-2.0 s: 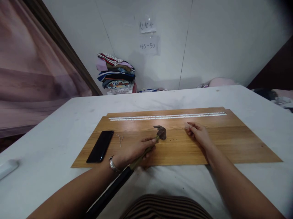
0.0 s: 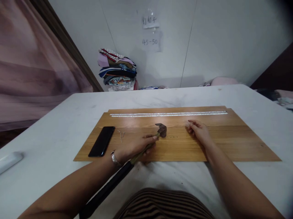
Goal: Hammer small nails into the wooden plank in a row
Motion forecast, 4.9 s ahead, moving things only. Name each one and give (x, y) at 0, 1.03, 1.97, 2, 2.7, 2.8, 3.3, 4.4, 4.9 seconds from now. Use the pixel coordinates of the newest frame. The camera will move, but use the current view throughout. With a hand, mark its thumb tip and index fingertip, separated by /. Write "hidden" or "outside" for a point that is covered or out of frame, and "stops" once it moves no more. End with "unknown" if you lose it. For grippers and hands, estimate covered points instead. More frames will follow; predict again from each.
claw hammer with yellow and black handle: (134, 161) (134, 161) (133, 163) (133, 163) (134, 159) (134, 160) (133, 160) (142, 138) (192, 133)
left hand: (158, 138)/(156, 143) (157, 137)/(155, 145) (158, 139)/(156, 144) (158, 138)/(156, 144) (158, 135)/(156, 141) (158, 136)/(155, 142) (158, 136)/(156, 142) (160, 110)/(160, 116) (182, 101)/(181, 107)
right hand: (189, 125)/(188, 122) (189, 124)/(187, 122) (189, 124)/(188, 122) (189, 124)/(188, 122) (189, 124)/(187, 121) (189, 124)/(187, 122) (189, 124)/(187, 122) (187, 125)/(184, 121) (193, 130)/(179, 121)

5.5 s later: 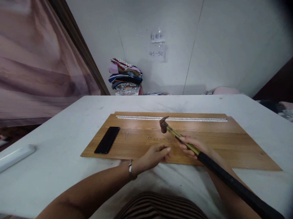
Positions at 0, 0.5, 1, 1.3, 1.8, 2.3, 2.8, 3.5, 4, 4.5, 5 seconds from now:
claw hammer with yellow and black handle: (196, 152) (195, 156) (195, 154) (194, 155) (194, 155) (195, 155) (198, 155) (193, 158) (196, 161) (194, 162) (194, 162)
left hand: (172, 147)/(170, 152) (124, 140)/(124, 139) (127, 139)/(123, 142) (125, 139)/(123, 142) (125, 139)/(123, 143) (136, 145)/(133, 151) stops
right hand: (180, 139)/(181, 142) (179, 143)/(179, 146) (181, 142)/(181, 146) (179, 142)/(180, 146) (179, 143)/(178, 145) (180, 142)/(178, 144) (183, 143)/(181, 144) (179, 148)/(174, 144) (182, 151)/(183, 150) (181, 153)/(182, 153) (181, 154)/(180, 151)

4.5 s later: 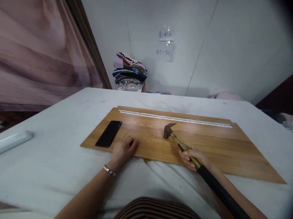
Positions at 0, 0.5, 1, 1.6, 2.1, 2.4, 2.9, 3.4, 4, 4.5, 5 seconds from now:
left hand: (136, 140)/(132, 146) (137, 141)/(133, 147) (137, 141)/(133, 147) (134, 141)/(132, 147) (125, 135)/(125, 137) (124, 135)/(124, 137) (122, 136)/(124, 138) (123, 134)/(124, 136) (123, 135)/(124, 137) (125, 136)/(124, 138) (126, 135)/(126, 135)

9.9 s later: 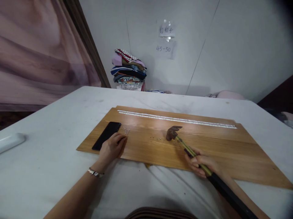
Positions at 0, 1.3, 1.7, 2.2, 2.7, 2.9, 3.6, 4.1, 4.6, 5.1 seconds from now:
right hand: (192, 162)/(189, 159) (189, 163)/(187, 159) (191, 162)/(190, 160) (192, 161)/(190, 159) (191, 161)/(188, 158) (193, 161)/(192, 159) (192, 162)/(188, 159) (192, 162)/(189, 158) (191, 162)/(191, 160) (191, 161)/(182, 152)

